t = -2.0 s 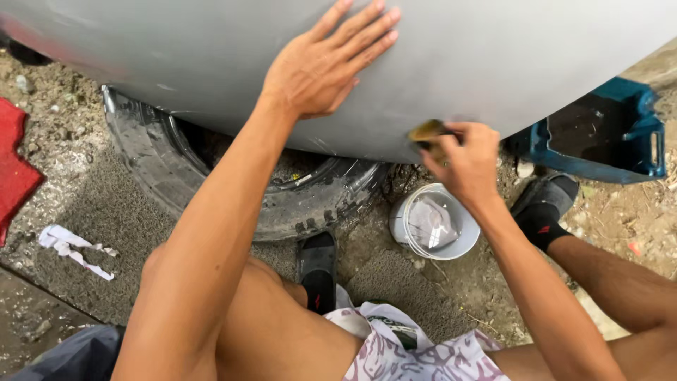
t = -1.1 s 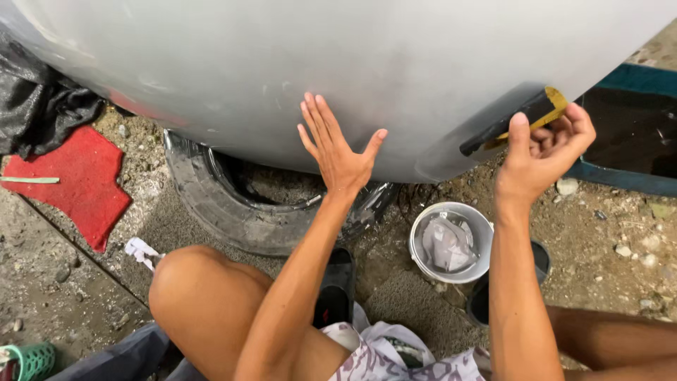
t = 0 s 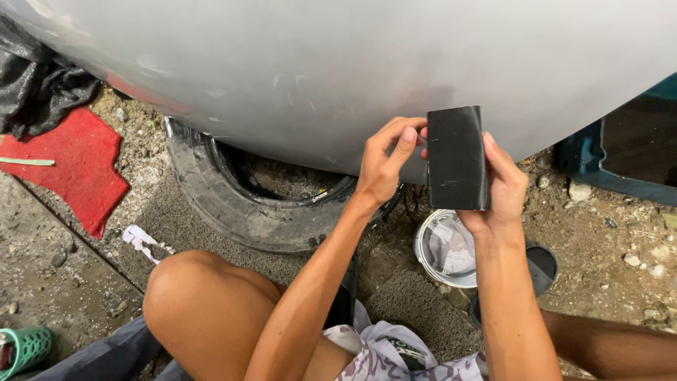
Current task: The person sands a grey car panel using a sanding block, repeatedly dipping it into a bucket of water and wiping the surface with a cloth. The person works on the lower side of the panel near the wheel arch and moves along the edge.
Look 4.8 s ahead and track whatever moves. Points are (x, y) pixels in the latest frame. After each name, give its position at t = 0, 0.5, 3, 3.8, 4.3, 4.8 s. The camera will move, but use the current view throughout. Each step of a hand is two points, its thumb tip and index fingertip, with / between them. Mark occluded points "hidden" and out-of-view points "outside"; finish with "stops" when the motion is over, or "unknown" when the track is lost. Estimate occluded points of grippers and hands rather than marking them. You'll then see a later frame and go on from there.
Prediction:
black sandpaper sheet with yellow backing: (457, 158) (438, 181) (346, 146) (412, 153) (391, 94) (383, 93)
yellow and brown sanding block: hidden hidden (341, 152) (410, 154) (390, 97) (383, 102)
left hand: (410, 137)/(423, 129) (408, 181)/(440, 147) (365, 138)/(351, 146) (428, 158)/(408, 157) (409, 112)/(386, 115) (407, 109)/(384, 118)
right hand: (490, 138)/(455, 125) (461, 151)/(438, 150) unknown

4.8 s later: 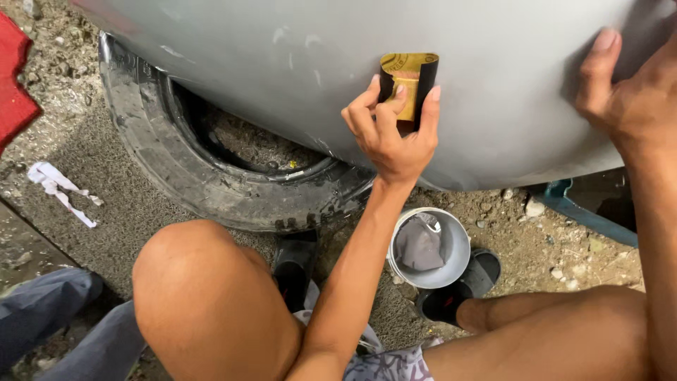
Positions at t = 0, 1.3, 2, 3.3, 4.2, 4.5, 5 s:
black sandpaper sheet with yellow backing: (408, 87) (425, 137) (346, 149) (430, 169) (511, 50) (435, 171) (561, 126)
yellow and brown sanding block: (405, 97) (424, 139) (346, 153) hidden (503, 63) hidden hidden
left hand: (430, 113)/(402, 117) (434, 142)/(407, 133) (378, 145)/(359, 140) (438, 172)/(422, 159) (504, 95)/(501, 80) (427, 189)/(457, 202) (542, 148)/(552, 148)
right hand: (617, 61)/(663, 12) (607, 54)/(657, 17) (621, 56)/(646, 24) (620, 61)/outside (617, 72)/(639, 58) outside outside

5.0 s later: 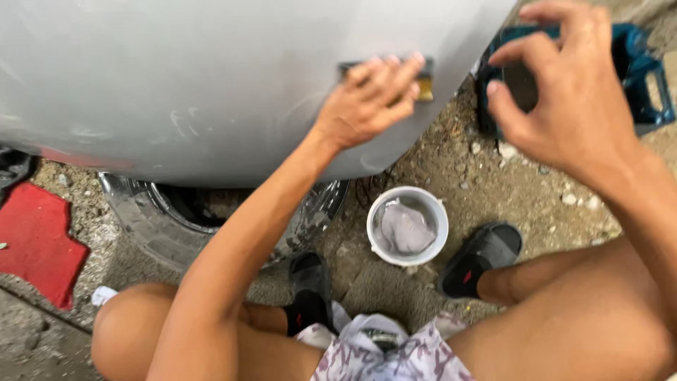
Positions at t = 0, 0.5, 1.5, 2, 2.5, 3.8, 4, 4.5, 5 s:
black sandpaper sheet with yellow backing: (394, 76) (301, 159) (344, 146) (368, 138) (395, 146) (535, 13) (532, 30) (458, 41) outside
yellow and brown sanding block: hidden hidden hidden hidden hidden (523, 30) (530, 44) (465, 55) hidden
left hand: (394, 99)/(398, 95) (289, 166)/(313, 169) (390, 183)/(396, 167) (381, 160)/(392, 149) (394, 161)/(403, 153) (525, 61)/(532, 27) (522, 43)/outside (451, 50)/(429, 55) (407, 14)/outside
right hand: (495, 84)/(510, 65) (573, 63)/(588, 43) (542, 70)/(558, 51) (539, 67)/(552, 45) (558, 67)/(572, 39) (548, 23)/(531, 20) (556, 31)/(553, 35) (446, 94)/(482, 9) (465, 40)/outside

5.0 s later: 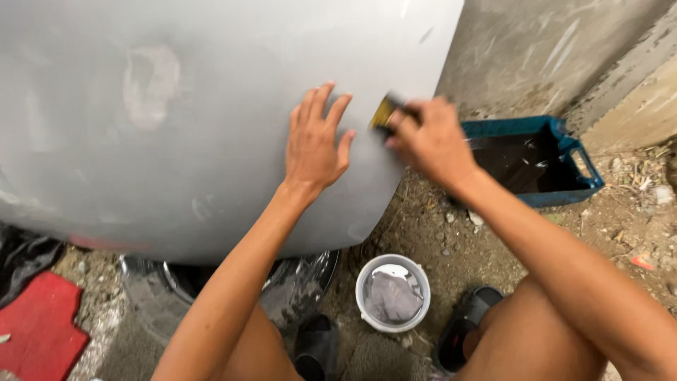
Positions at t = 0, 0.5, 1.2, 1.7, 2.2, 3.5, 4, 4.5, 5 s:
black sandpaper sheet with yellow backing: (391, 115) (363, 143) (374, 131) (379, 140) (386, 141) (406, 99) (397, 103) (393, 103) (410, 88)
yellow and brown sanding block: hidden hidden (372, 137) (384, 143) (392, 145) (411, 106) (404, 109) (400, 111) (420, 93)
left hand: (350, 134)/(345, 99) (334, 106)/(331, 76) (344, 95)/(345, 71) (342, 88)/(343, 66) (334, 93)/(337, 70) (341, 86)/(339, 67) (341, 87)/(338, 68) (339, 88)/(336, 70) (346, 91)/(345, 73)
right hand: (392, 146)/(396, 123) (375, 136)/(374, 120) (382, 151)/(384, 130) (390, 153)/(389, 132) (392, 164)/(386, 140) (397, 131)/(411, 109) (391, 134)/(403, 110) (401, 128)/(403, 108) (418, 118)/(426, 98)

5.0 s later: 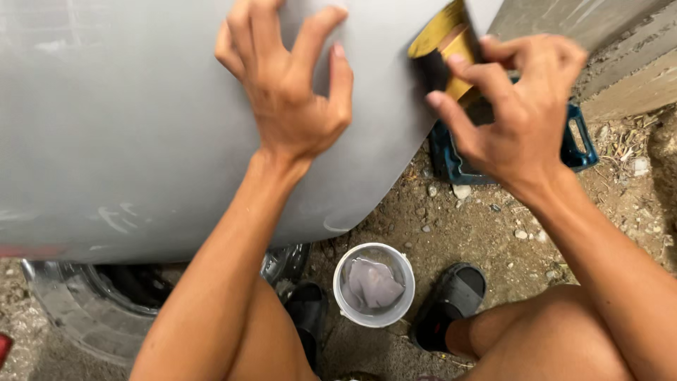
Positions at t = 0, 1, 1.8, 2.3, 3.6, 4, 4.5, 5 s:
black sandpaper sheet with yellow backing: (444, 53) (494, 65) (457, 57) (434, 63) (431, 74) (444, 65) (276, 23) (278, 45)
yellow and brown sanding block: (459, 62) hidden (467, 69) (447, 78) (441, 90) (443, 86) (440, 70) (448, 57)
left hand: (340, 53)/(340, 20) (482, 169)/(487, 87) (457, 113)/(442, 75) (410, 110)/(427, 98) (409, 102)/(431, 109) (420, 102)/(430, 96) (241, 20)/(272, 36) (233, 26)/(261, 33)
right hand: (449, 104)/(469, 74) (539, 51)/(492, 39) (441, 105)/(487, 61) (430, 119)/(471, 52) (429, 118)/(464, 64) (422, 121)/(472, 39) (425, 94)/(468, 27) (429, 100)/(442, 58)

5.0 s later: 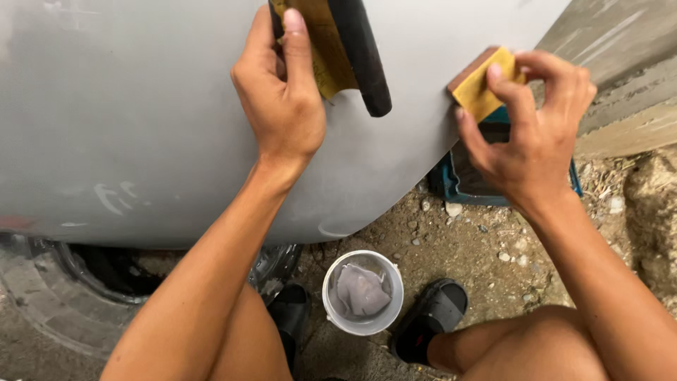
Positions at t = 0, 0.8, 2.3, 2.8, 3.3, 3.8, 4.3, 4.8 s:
black sandpaper sheet with yellow backing: (330, 48) (322, 59) (346, 66) (448, 83) (501, 101) (523, 94) (550, 74) (544, 79)
yellow and brown sanding block: (484, 83) (436, 137) (387, 161) (468, 198) (557, 128) (551, 130) (551, 125) (538, 135)
left hand: (292, 22)/(314, 32) (289, 26)/(309, 49) (317, 42)/(330, 40) (413, 64)/(425, 27) (473, 104)/(479, 89) (498, 101)/(505, 84) (529, 111)/(524, 80) (512, 114)/(517, 85)
right hand: (458, 121)/(480, 83) (438, 157)/(447, 126) (395, 186)/(393, 157) (459, 220)/(501, 182) (613, 128)/(585, 79) (573, 121)/(568, 84) (612, 119)/(581, 75) (567, 151)/(559, 91)

